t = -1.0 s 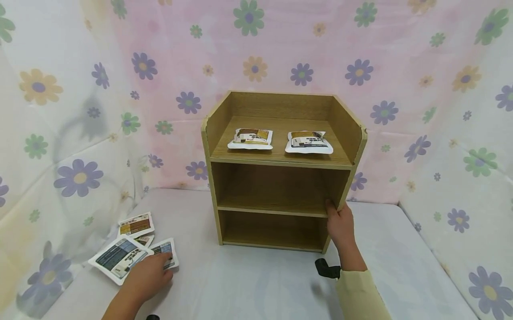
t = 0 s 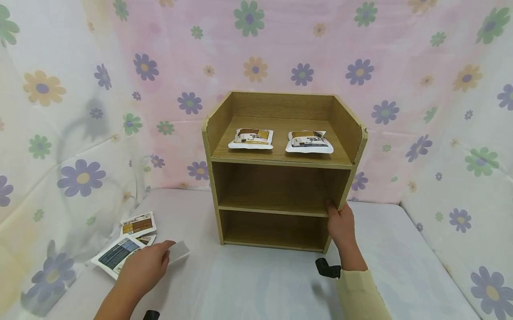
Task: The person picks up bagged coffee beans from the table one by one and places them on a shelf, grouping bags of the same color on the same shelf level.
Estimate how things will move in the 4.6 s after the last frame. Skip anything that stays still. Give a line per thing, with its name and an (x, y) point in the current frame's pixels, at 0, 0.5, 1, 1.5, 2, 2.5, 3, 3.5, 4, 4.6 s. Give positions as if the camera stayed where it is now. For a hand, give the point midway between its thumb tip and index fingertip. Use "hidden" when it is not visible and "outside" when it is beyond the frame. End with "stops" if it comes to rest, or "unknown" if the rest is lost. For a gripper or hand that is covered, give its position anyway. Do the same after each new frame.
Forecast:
white coffee bag with blue label: (174, 253) (180, 245) (185, 236) (191, 229) (200, 219) (212, 212) (226, 205) (238, 203) (249, 202) (249, 197)
left hand: (167, 252) (172, 244) (175, 234) (182, 228) (188, 219) (199, 211) (213, 204) (226, 202) (237, 204) (247, 204)

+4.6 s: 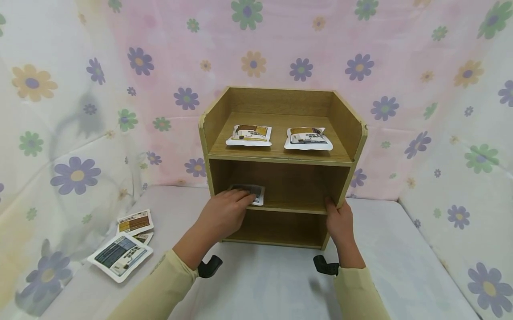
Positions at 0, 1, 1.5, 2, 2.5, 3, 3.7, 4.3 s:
left hand: (245, 202) (248, 199) (246, 200) (237, 205) (221, 213) (196, 217) (172, 230) (154, 241)

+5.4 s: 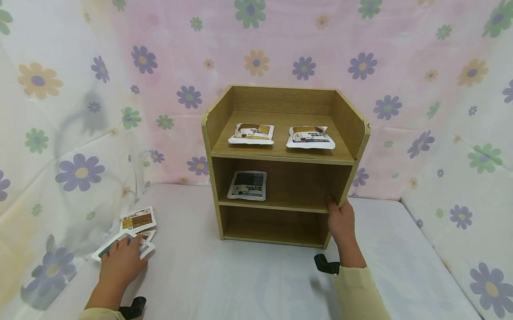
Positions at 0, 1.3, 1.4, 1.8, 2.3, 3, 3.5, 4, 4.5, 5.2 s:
white coffee bag with blue label: (123, 247) (128, 237) (131, 236) (138, 235) (151, 232) (171, 229) (187, 225) (203, 224) (226, 225) (250, 217)
left hand: (139, 250) (122, 242) (121, 240) (126, 234) (141, 230) (162, 225) (177, 222) (192, 223) (212, 222) (237, 214)

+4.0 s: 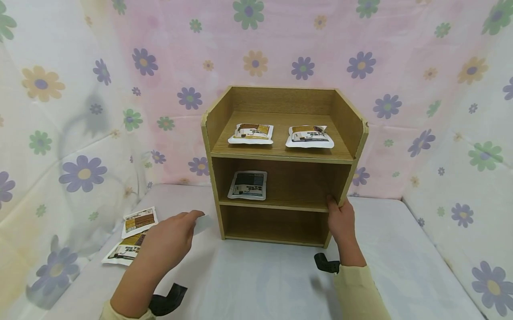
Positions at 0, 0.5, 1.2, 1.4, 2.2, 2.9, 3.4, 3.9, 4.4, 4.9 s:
white coffee bag with blue label: (201, 222) (223, 222) (247, 215) (255, 212) (279, 204) (302, 202) (295, 195) (295, 191) (296, 188) (297, 187)
left hand: (193, 223) (212, 221) (237, 213) (245, 210) (270, 202) (293, 203) (296, 203) (298, 202) (299, 200) (299, 199)

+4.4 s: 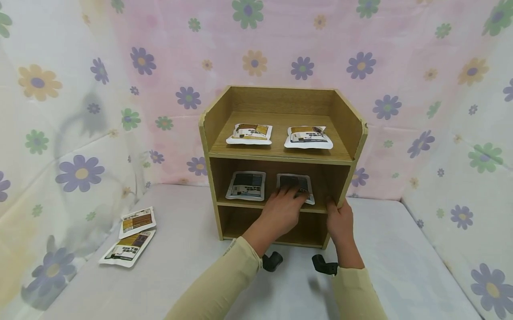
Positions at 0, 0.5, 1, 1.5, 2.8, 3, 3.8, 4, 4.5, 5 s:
left hand: (298, 201) (298, 200) (297, 201) (291, 204) (247, 214) (235, 215) (187, 227) (178, 229) (162, 237) (143, 245)

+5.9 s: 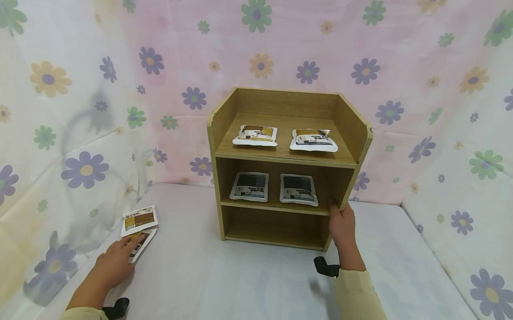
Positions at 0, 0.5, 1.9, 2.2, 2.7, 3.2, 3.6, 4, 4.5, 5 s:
white coffee bag with yellow-brown label: (134, 244) (140, 239) (169, 237) (176, 237) (187, 238) (201, 233) (212, 234) (226, 233) (238, 231) (246, 232)
left hand: (134, 251) (132, 245) (159, 237) (165, 236) (177, 236) (190, 234) (198, 234) (211, 233) (225, 231) (234, 229)

